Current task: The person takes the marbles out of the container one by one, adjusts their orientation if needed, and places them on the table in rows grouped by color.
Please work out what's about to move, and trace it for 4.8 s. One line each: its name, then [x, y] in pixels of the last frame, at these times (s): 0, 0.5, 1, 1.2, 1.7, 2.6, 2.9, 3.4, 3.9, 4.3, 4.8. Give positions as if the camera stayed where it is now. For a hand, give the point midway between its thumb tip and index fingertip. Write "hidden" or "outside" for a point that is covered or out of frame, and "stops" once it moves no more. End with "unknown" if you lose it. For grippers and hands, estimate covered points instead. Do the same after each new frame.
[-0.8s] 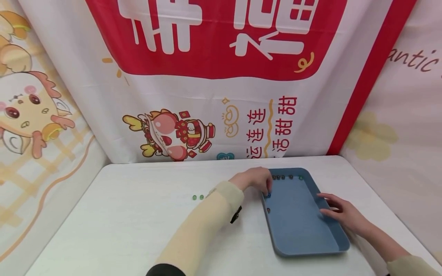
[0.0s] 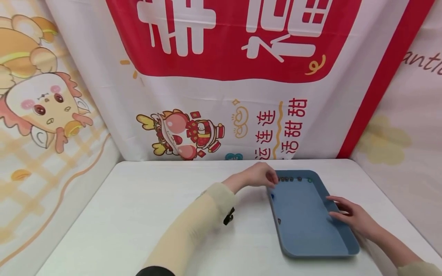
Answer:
green glass marble: hidden [275, 183] [268, 184] [262, 183] [246, 181] [227, 193] stops
left hand: [272, 185] [270, 186] [263, 185] [259, 185] [243, 182] [224, 193] [223, 195] [225, 193] [245, 182] [270, 179] [291, 178]

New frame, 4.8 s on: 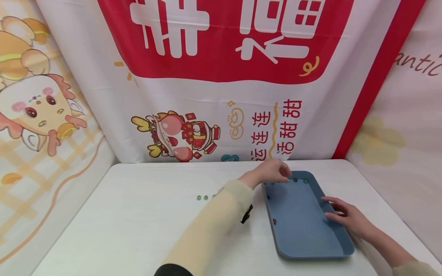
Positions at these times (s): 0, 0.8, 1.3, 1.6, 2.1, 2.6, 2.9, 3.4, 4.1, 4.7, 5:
left hand: [286, 178] [298, 178] [300, 179] [302, 181] [302, 184] [304, 187] [304, 187] [301, 187] [299, 182] [298, 179] [295, 179]

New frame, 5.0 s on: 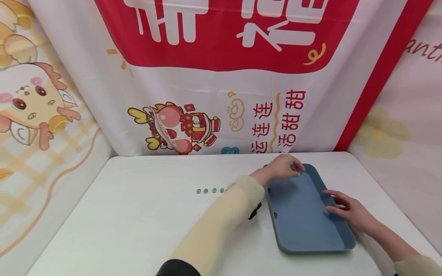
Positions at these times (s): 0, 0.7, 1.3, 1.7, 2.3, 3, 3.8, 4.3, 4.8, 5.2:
green glass marble: [301, 173] [279, 174] [246, 174] [233, 181] [229, 189] stops
left hand: [298, 173] [275, 174] [244, 174] [231, 181] [226, 188] [228, 190] [253, 184] [274, 194] [280, 213] [275, 216]

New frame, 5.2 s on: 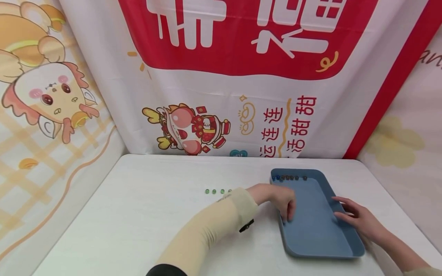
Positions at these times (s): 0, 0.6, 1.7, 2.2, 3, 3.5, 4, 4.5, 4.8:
red glass marble: [285, 221] [286, 220] [290, 219] [291, 209] [248, 197] [223, 193] [208, 196] [204, 200] [206, 201]
left hand: [283, 219] [284, 217] [286, 217] [287, 209] [246, 198] [221, 193] [206, 196] [202, 200] [203, 201]

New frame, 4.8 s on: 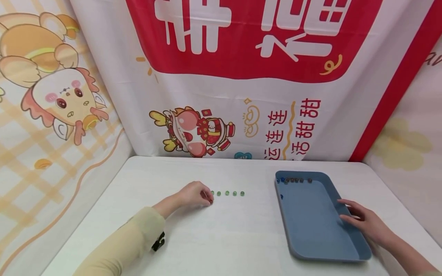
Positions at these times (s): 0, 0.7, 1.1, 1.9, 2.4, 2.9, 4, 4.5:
left hand: [208, 202] [208, 198] [222, 190] [273, 179] [287, 177] [287, 182] [284, 183] [286, 186]

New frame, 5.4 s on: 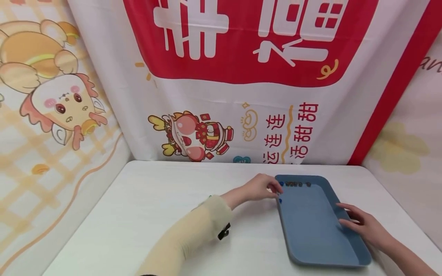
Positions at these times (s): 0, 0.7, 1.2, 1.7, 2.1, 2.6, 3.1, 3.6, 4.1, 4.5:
red glass marble: [278, 194] [250, 201] [224, 199] [217, 205] [217, 206] [217, 207] [217, 207] hidden hidden hidden
left hand: [277, 195] [249, 201] [223, 199] [214, 206] [215, 207] [216, 202] [236, 189] [262, 181] [280, 177] [286, 181]

